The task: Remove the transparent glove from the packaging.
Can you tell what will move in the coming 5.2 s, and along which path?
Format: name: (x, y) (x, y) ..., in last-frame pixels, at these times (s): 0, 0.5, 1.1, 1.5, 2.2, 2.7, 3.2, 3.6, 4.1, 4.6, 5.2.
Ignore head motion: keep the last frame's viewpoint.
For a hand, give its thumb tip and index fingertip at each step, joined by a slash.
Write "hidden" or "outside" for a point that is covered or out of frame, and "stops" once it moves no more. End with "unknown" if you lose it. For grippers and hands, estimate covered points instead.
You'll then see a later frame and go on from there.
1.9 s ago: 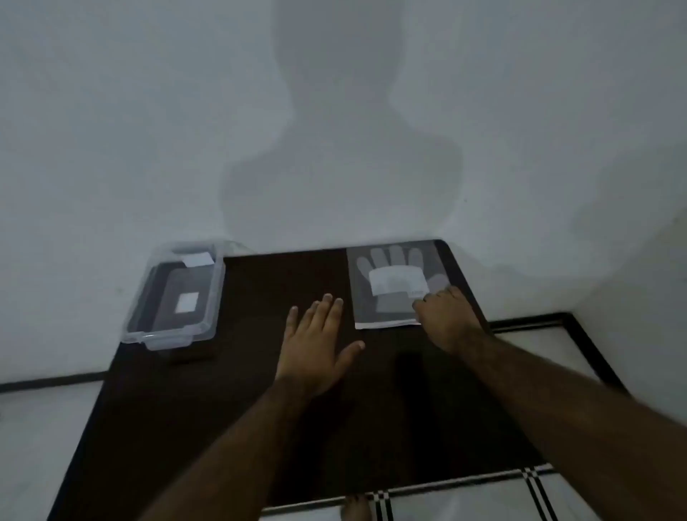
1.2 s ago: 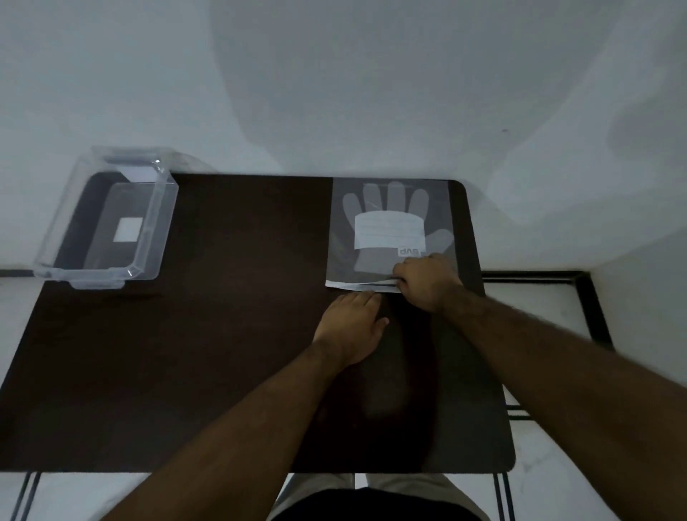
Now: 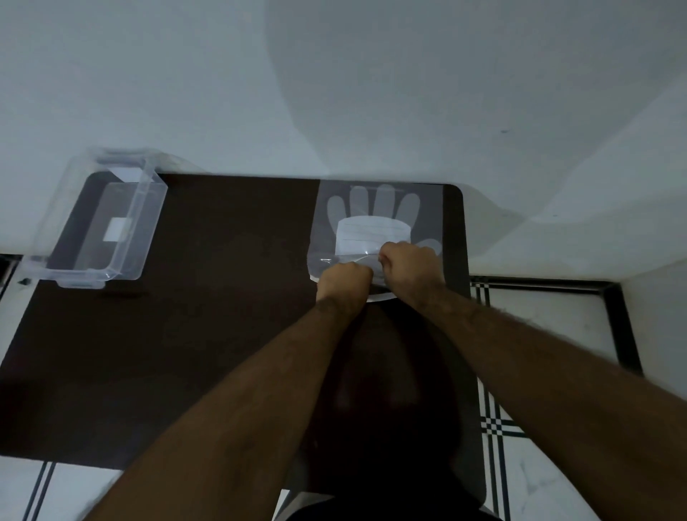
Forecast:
transparent plastic glove: (372, 235) (372, 235) (367, 238) (367, 277) (358, 366) (346, 373) (348, 374) (350, 363) (350, 366) (348, 368) (360, 379)
left hand: (357, 277)/(358, 280) (359, 272)/(359, 276) (362, 276)/(367, 274) (362, 321)/(364, 317) (342, 427)/(348, 416) (338, 439)/(341, 426) (332, 453)/(334, 412) (288, 442)/(291, 440) (294, 427)/(298, 423) (309, 424)/(308, 419) (344, 421)/(353, 391)
right hand: (384, 258)/(387, 265) (381, 257)/(385, 266) (362, 240)/(366, 243) (359, 260)/(364, 236) (358, 273)/(363, 252) (348, 384)/(350, 350) (353, 383)/(352, 355) (316, 435)/(321, 419) (314, 422)/(315, 421) (325, 411)/(325, 416) (363, 381)/(362, 384)

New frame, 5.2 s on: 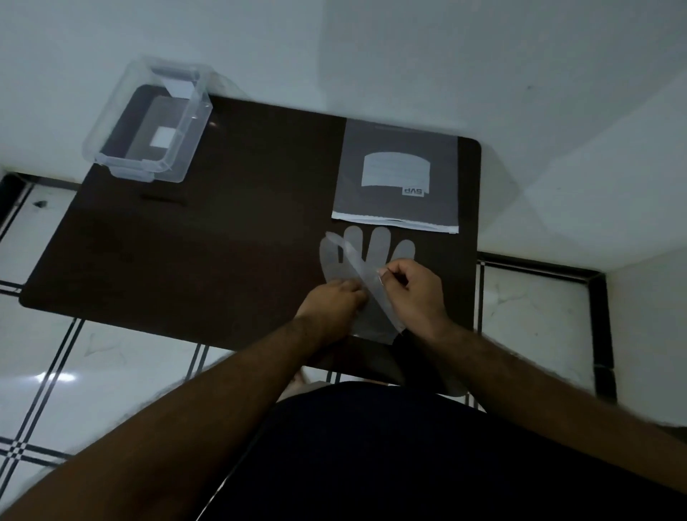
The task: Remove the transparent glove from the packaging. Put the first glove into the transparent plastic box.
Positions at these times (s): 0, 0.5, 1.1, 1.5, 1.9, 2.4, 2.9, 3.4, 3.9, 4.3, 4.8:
transparent plastic glove: (376, 285) (406, 267) (476, 208) (483, 164) (394, 117) (164, 38) outside outside (78, 9) (114, 82) (128, 106)
transparent plastic glove: (352, 279) (367, 290) stops
left hand: (360, 314)/(369, 293) (364, 308)/(368, 301) (383, 215)/(385, 210) (432, 136)/(453, 99) (359, 68)/(353, 54) outside/(134, 3) outside outside (91, 70)/(97, 61) (121, 121)/(124, 119) (130, 141)/(140, 141)
right hand: (383, 274)/(382, 276) (412, 243)/(413, 245) (460, 145)/(458, 149) (466, 73)/(463, 80) (408, 84)/(410, 69) (194, 17)/outside outside outside (105, 64)/(133, 74) (151, 128)/(158, 132) (145, 157)/(154, 152)

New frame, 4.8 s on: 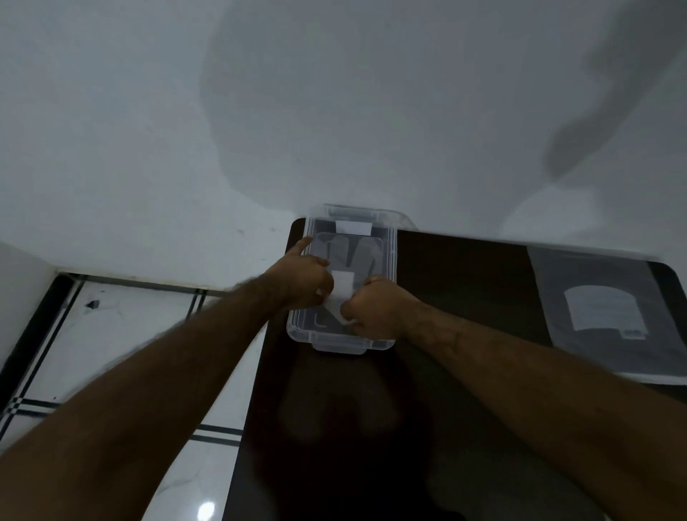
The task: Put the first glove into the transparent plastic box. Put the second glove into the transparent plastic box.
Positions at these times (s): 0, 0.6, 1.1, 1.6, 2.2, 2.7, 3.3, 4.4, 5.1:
transparent plastic glove: (615, 460) (615, 460) (615, 460) (615, 460) (615, 460) (615, 460) (615, 460) (615, 508) (538, 414)
left hand: (322, 299)/(324, 294) (334, 328)/(308, 317) (348, 293)/(326, 295) (342, 265)/(332, 262) (328, 267)/(329, 258) (327, 293)/(326, 283) (449, 396)/(444, 394) outside (557, 454)/(569, 464)
right hand: (353, 324)/(353, 312) (357, 311)/(356, 298) (348, 309)/(353, 293) (349, 309)/(349, 289) (352, 293)/(347, 268) (362, 265)/(359, 250) (504, 396)/(488, 373) outside (646, 428)/(634, 409)

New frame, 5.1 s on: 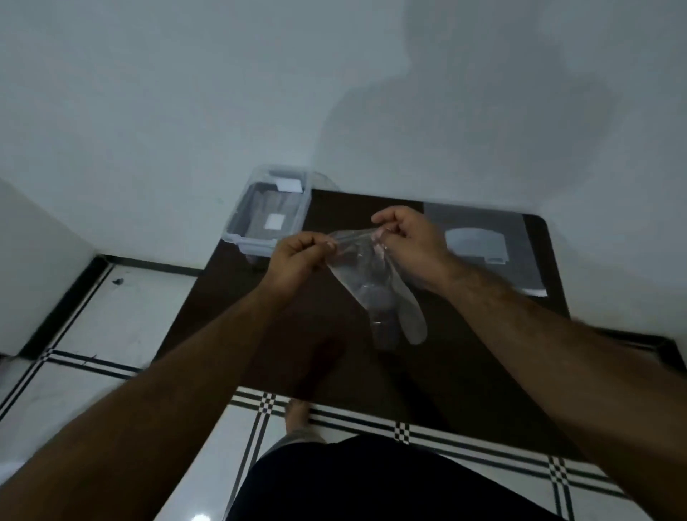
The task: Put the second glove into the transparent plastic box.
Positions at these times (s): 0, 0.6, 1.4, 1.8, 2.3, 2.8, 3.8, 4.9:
transparent plastic glove: (374, 279) (257, 173) (232, 121) (256, 171) (261, 197) (263, 204) stops
left hand: (330, 251)/(334, 254) (232, 143)/(235, 147) (218, 134)/(225, 141) (240, 195)/(244, 198) (256, 209)/(257, 208) (254, 224)/(259, 219) (256, 229)/(260, 220) (254, 240)/(257, 237)
right hand: (381, 233)/(373, 222) (283, 158)/(285, 143) (264, 136)/(265, 137) (288, 206)/(282, 203) (283, 239)/(278, 234) (282, 244)/(274, 239) (281, 238)/(274, 235) (290, 230)/(290, 226)

